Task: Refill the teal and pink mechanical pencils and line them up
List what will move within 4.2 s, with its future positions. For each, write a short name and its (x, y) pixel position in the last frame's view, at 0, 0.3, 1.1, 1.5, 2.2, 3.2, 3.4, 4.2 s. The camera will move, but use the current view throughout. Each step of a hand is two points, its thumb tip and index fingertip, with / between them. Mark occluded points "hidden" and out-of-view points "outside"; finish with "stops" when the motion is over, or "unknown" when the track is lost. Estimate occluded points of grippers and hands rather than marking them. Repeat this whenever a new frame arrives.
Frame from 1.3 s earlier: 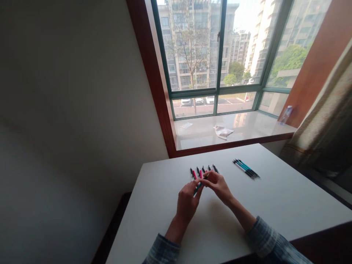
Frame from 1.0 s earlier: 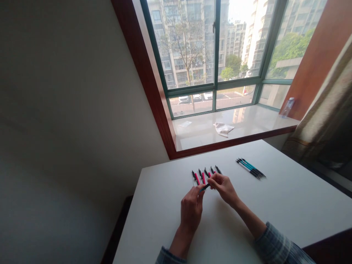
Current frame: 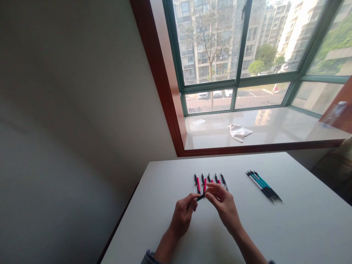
teal mechanical pencil (barrel): (197, 199) (195, 205) (169, 202) (170, 201) (196, 225) (184, 223) (181, 225) (178, 230)
left hand: (196, 200)/(202, 200) (195, 202)/(201, 205) (171, 203)/(175, 202) (171, 201)/(177, 202) (197, 228)/(199, 230) (184, 222)/(188, 233) (181, 222)/(185, 235) (178, 222)/(183, 235)
right hand: (207, 194)/(207, 186) (207, 199)/(205, 189) (195, 218)/(188, 213) (194, 210)/(189, 207) (202, 212)/(213, 230) (186, 220)/(188, 199) (184, 220)/(186, 200) (181, 220)/(183, 200)

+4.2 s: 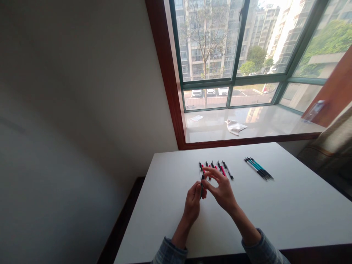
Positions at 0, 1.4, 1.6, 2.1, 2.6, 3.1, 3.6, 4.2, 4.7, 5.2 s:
teal mechanical pencil (barrel): (201, 189) (198, 191) (199, 191) (198, 189) (192, 189) (192, 188) (192, 187) (201, 186) (199, 188) (196, 189)
black pencil grip sleeve: hidden hidden hidden (212, 158) (213, 190) (209, 187) (207, 187) (210, 188) stops
thin white lead tube: hidden hidden hidden (198, 176) (190, 174) (190, 173) (190, 173) (203, 180) (219, 171) (205, 190)
left hand: (201, 184)/(204, 194) (198, 184)/(203, 194) (198, 183)/(204, 193) (197, 183)/(203, 189) (189, 181)/(196, 184) (189, 181)/(196, 184) (189, 180)/(196, 183) (202, 184)/(206, 191) (204, 187)/(206, 190) (206, 187)/(205, 190)
right hand: (203, 181)/(203, 168) (199, 181)/(199, 167) (201, 179)/(200, 167) (213, 162)/(213, 154) (212, 194)/(209, 182) (212, 193)/(204, 174) (211, 194)/(203, 178) (203, 183)/(203, 184) (220, 170)/(218, 171) (206, 192)/(206, 192)

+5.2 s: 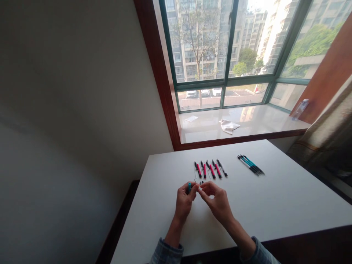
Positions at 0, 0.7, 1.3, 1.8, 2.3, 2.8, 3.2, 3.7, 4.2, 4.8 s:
teal mechanical pencil (barrel): (189, 188) (182, 184) (181, 184) (181, 183) (182, 183) (183, 184) (184, 184) (189, 187) (193, 192) (184, 186)
thin white lead tube: (199, 188) (192, 195) (192, 193) (197, 191) (196, 190) (198, 190) (198, 189) (198, 197) stops
left hand: (199, 185)/(199, 189) (189, 179)/(189, 186) (188, 179)/(188, 186) (189, 179)/(189, 184) (190, 179)/(190, 185) (191, 180)/(191, 185) (191, 180)/(192, 184) (197, 184)/(198, 188) (203, 189)/(204, 195) (190, 181)/(192, 181)
right hand: (199, 190)/(200, 190) (198, 203)/(197, 202) (197, 205)/(193, 207) (200, 202)/(196, 205) (202, 202)/(197, 204) (204, 202)/(198, 203) (203, 201)/(198, 203) (205, 195)/(198, 187) (202, 194)/(197, 188) (201, 190)/(195, 181)

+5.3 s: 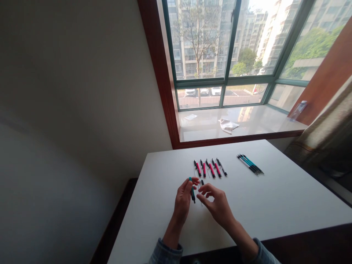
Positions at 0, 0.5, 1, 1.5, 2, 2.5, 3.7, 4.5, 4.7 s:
teal mechanical pencil (barrel): (193, 192) (195, 189) (203, 189) (206, 182) (217, 188) (212, 188) hidden (206, 195) (206, 195)
left hand: (191, 181)/(197, 180) (195, 182)/(190, 172) (198, 183)/(196, 181) (202, 187)/(200, 185) (186, 178)/(187, 178) (184, 179)/(185, 179) (184, 177)/(193, 175) (182, 179)/(184, 176) (182, 179)/(184, 176)
right hand: (198, 195)/(199, 193) (195, 198)/(197, 197) (208, 193)/(207, 188) (213, 180)/(213, 173) (219, 195)/(217, 195) (213, 196)/(209, 191) (192, 198)/(190, 199) (202, 189)/(200, 190) (201, 189)/(199, 190)

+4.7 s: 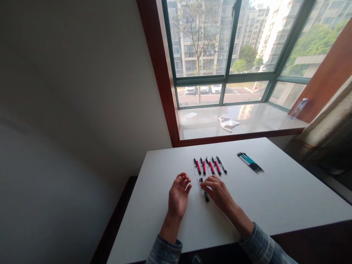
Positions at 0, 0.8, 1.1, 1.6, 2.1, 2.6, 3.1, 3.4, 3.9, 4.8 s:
teal mechanical pencil: (252, 161) (253, 158) (253, 157) (255, 156) (217, 184) (206, 178) (207, 179) (206, 179) (207, 177) (204, 179)
left hand: (181, 177)/(184, 174) (183, 176)/(185, 173) (185, 175)/(186, 172) (186, 174)/(187, 171) (200, 178)/(208, 176) (205, 183)/(206, 178) (204, 182)/(207, 178) (203, 181)/(206, 179) (203, 181)/(205, 178) (202, 178)/(206, 181)
right hand: (202, 187)/(199, 188) (239, 156)/(238, 157) (256, 155)/(256, 156) (258, 157)/(258, 159) (217, 184)/(213, 175) (215, 168)/(222, 179) (214, 169)/(218, 180) (213, 170)/(214, 177) (215, 172)/(212, 166) (219, 169)/(218, 168)

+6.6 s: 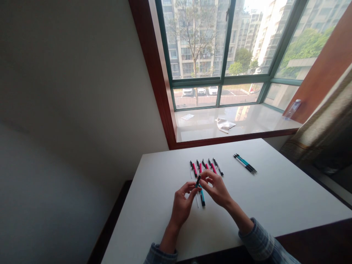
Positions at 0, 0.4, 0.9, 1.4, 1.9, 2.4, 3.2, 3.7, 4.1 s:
teal mechanical pencil: (197, 185) (193, 185) (192, 188) (193, 189) stops
right hand: (199, 180)/(200, 182) (193, 181)/(193, 167) (193, 182)/(192, 165) (194, 182)/(192, 168) (194, 182)/(193, 169) (193, 181)/(192, 168) (210, 188)/(206, 183) (214, 194)/(204, 180) (210, 190)/(201, 174)

